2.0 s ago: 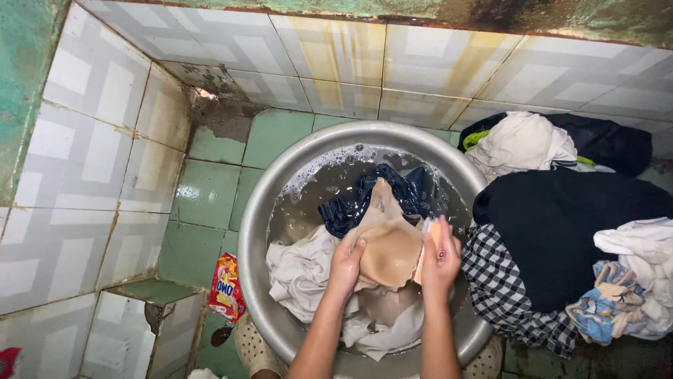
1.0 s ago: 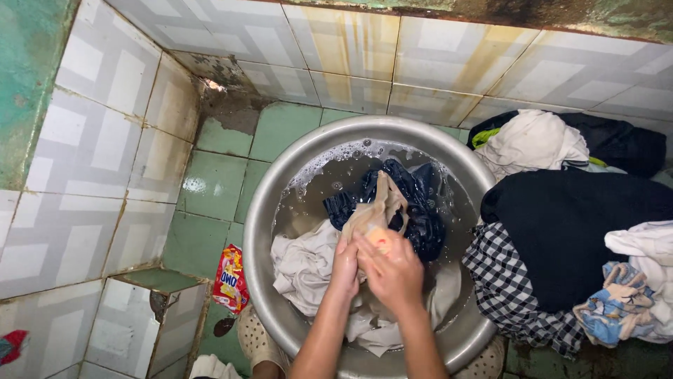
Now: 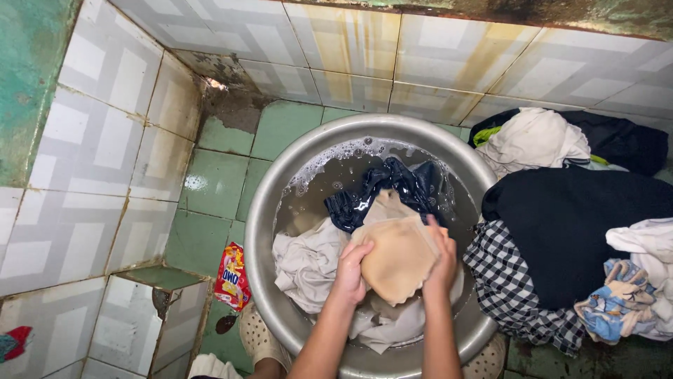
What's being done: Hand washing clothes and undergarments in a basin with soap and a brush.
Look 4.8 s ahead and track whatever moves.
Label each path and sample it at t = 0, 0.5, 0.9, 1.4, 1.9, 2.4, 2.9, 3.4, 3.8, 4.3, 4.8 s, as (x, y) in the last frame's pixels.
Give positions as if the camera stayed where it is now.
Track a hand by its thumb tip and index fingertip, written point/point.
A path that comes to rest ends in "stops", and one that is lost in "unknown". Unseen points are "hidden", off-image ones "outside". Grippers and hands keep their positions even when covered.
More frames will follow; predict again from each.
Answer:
beige bra: (396, 251) (387, 247) (387, 258) (397, 278) (410, 303) (379, 256) (383, 250) (380, 259) (390, 274) (390, 274) (402, 271)
orange scrub brush: (428, 246) (441, 246) (429, 244) (425, 257) (420, 269) (416, 281) (418, 279) (419, 288) (343, 255) (322, 259) (314, 256)
left hand: (367, 244)/(374, 232) (366, 241)/(370, 228) (366, 251)/(371, 234) (393, 289)/(399, 271) (356, 257)/(362, 247) (321, 241)/(311, 223) (348, 248)/(338, 224) (345, 244)/(337, 225) (351, 264)/(330, 216) (303, 260)/(326, 233) (291, 255)/(314, 231)
right hand: (416, 239)/(424, 217) (434, 242)/(451, 227) (424, 247)/(426, 224) (392, 285)/(398, 261) (434, 317)/(438, 290) (430, 248)/(446, 244) (406, 294)/(427, 265) (404, 295)/(430, 276) (363, 252)/(363, 255) (385, 223)/(384, 216) (374, 259)/(380, 260)

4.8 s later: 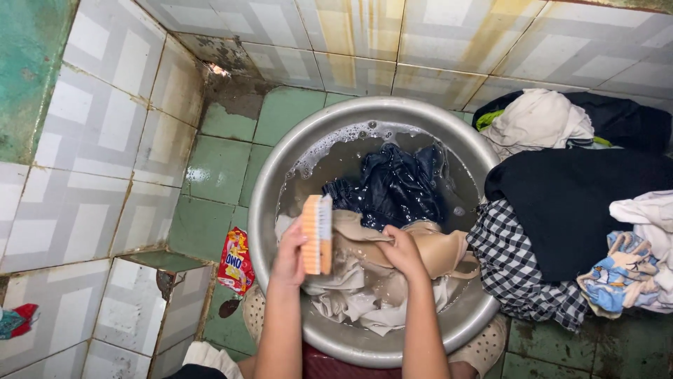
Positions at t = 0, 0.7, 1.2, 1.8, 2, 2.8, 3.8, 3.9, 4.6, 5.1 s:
beige bra: (405, 244) (388, 237) (390, 247) (384, 228) (390, 249) (387, 244) (394, 240) (389, 249) (378, 235) (389, 251)
orange scrub brush: (317, 234) (391, 254) (353, 241) (389, 247) (346, 235) (341, 235) (373, 239) (347, 237) (385, 250) (350, 235)
left hand: (294, 232)/(316, 209) (401, 273)/(410, 254) (365, 248)/(365, 226) (397, 256)/(402, 241) (361, 243)/(363, 221) (352, 241)/(344, 218) (383, 251)/(382, 233) (356, 240)/(352, 222) (391, 261)/(394, 244) (358, 239)/(352, 223)
right hand: (376, 240)/(382, 241) (418, 225)/(404, 233) (415, 229)/(397, 229) (418, 229)/(399, 238) (418, 230)/(398, 230) (415, 230)/(399, 230) (416, 228)/(397, 229) (413, 231)/(396, 230) (409, 234)/(393, 233) (407, 231)/(390, 232)

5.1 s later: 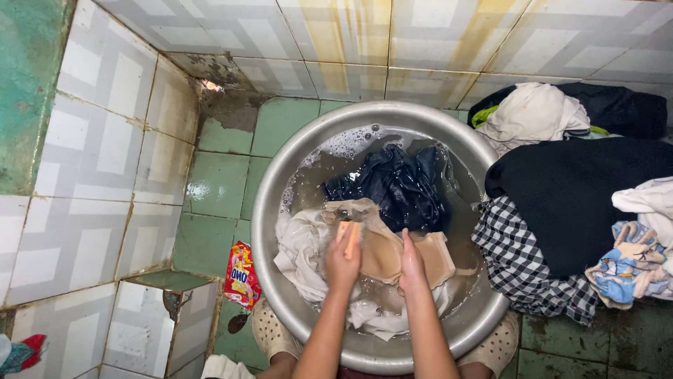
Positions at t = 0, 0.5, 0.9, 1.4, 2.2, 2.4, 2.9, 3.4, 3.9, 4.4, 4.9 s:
beige bra: (387, 251) (382, 248) (377, 240) (338, 229) (395, 242) (419, 236) (387, 228) (393, 230) (387, 227) (401, 223) (398, 223)
orange scrub brush: (348, 238) (336, 237) (309, 218) (318, 216) (318, 216) (318, 216) (318, 216) (307, 215) (300, 216) (381, 251) (388, 254)
left hand: (358, 242)/(351, 226) (345, 239)/(338, 225) (331, 235)/(307, 206) (353, 243)/(313, 214) (342, 274)/(351, 224) (349, 292)/(359, 226) (331, 235)/(328, 217) (330, 233)/(327, 224) (310, 230)/(288, 210) (383, 269)/(374, 250) (383, 268)/(380, 237)
right hand: (406, 230)/(389, 233) (408, 224)/(394, 228) (409, 221)/(389, 219) (368, 230)/(378, 216) (413, 255)/(413, 225) (446, 254)/(426, 224) (447, 213)/(436, 202) (394, 237)/(407, 247) (372, 246)/(407, 238) (389, 244)/(387, 235) (400, 237)/(390, 235)

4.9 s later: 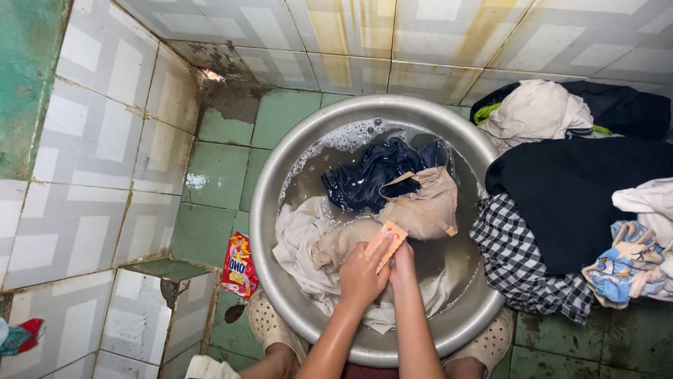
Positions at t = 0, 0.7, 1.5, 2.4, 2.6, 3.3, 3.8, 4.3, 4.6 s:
beige bra: (397, 218) (400, 222) (397, 215) (407, 217) (402, 218) (400, 219) (401, 216) (390, 230) (412, 220)
orange scrub brush: (386, 245) (341, 237) (341, 242) (372, 247) (335, 241) (322, 238) (325, 234) (321, 227) (371, 242)
left hand: (381, 262)/(379, 231) (352, 249)/(345, 222) (350, 243)/(334, 221) (378, 255)/(372, 228) (354, 246)/(336, 224) (342, 247)/(330, 226) (337, 239)/(317, 218) (324, 229)/(315, 215) (369, 246)/(358, 223)
right hand: (399, 232)/(389, 229) (415, 224)/(412, 222) (357, 234)/(387, 226) (408, 230)/(389, 224) (412, 226)/(391, 220) (402, 218)/(383, 215) (409, 217)/(392, 211) (379, 234)/(369, 236) (404, 227)/(397, 228)

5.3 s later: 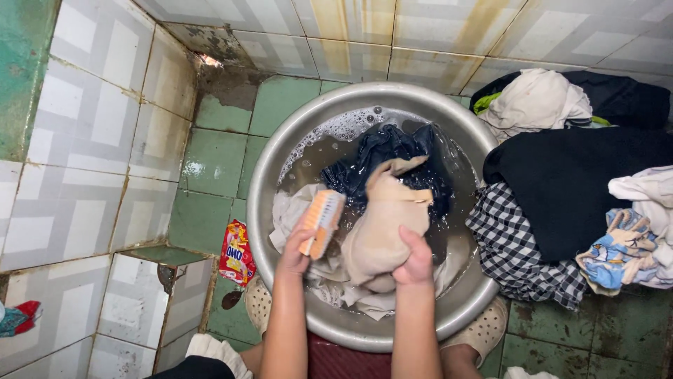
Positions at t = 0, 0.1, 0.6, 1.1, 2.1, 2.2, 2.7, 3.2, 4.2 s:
beige bra: (385, 230) (371, 238) (371, 212) (387, 233) (369, 216) (385, 233) (380, 232) (390, 223) (392, 222)
orange scrub brush: (322, 222) (297, 219) (396, 233) (373, 218) (379, 232) (344, 223) (338, 217) (332, 222) hidden
left hand: (317, 234)/(323, 211) (291, 229)/(300, 201) (392, 253)/(383, 214) (382, 232)/(374, 201) (387, 246)/(379, 214) (351, 233)/(345, 208) (350, 228)/(345, 205) (377, 277)/(364, 197) (340, 200)/(380, 194)
right hand: (405, 230)/(398, 209) (400, 237)/(392, 208) (417, 215)/(399, 209) (410, 214)/(392, 212) (411, 215)/(394, 214) (421, 212)/(399, 210) (410, 212)/(391, 210) (437, 203)/(403, 182) (390, 232)/(412, 200)

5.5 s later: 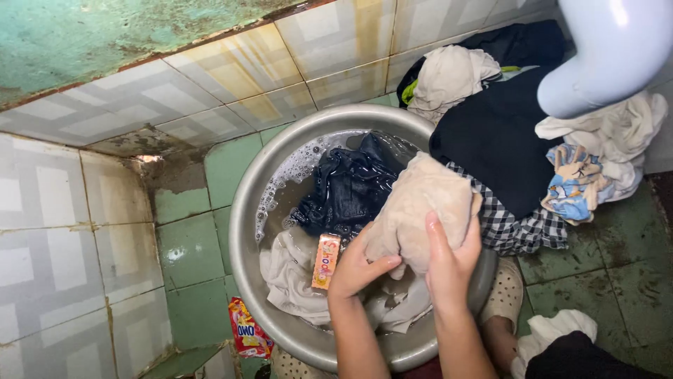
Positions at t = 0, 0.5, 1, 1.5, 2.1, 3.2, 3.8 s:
beige bra: (423, 211) (600, 161) (551, 141) (534, 152) stops
orange scrub brush: (326, 262) (326, 262) (326, 262) (326, 262) (333, 264) (317, 280) hidden
pale pinkish-beige bra: hidden (389, 254) (389, 254) (389, 254) hidden (349, 285) (343, 286)
left hand: (400, 262)/(396, 220) (582, 197)/(536, 148) (504, 215)/(500, 164) (339, 221)/(325, 205) (348, 260)/(322, 240) (364, 309)/(354, 264) (301, 289)/(296, 254)
right hand: (432, 213)/(456, 187) (633, 190)/outside (558, 188)/(607, 175) (384, 209)/(385, 192) (367, 247)/(395, 218) (354, 266)/(356, 255) (416, 289)/(394, 284)

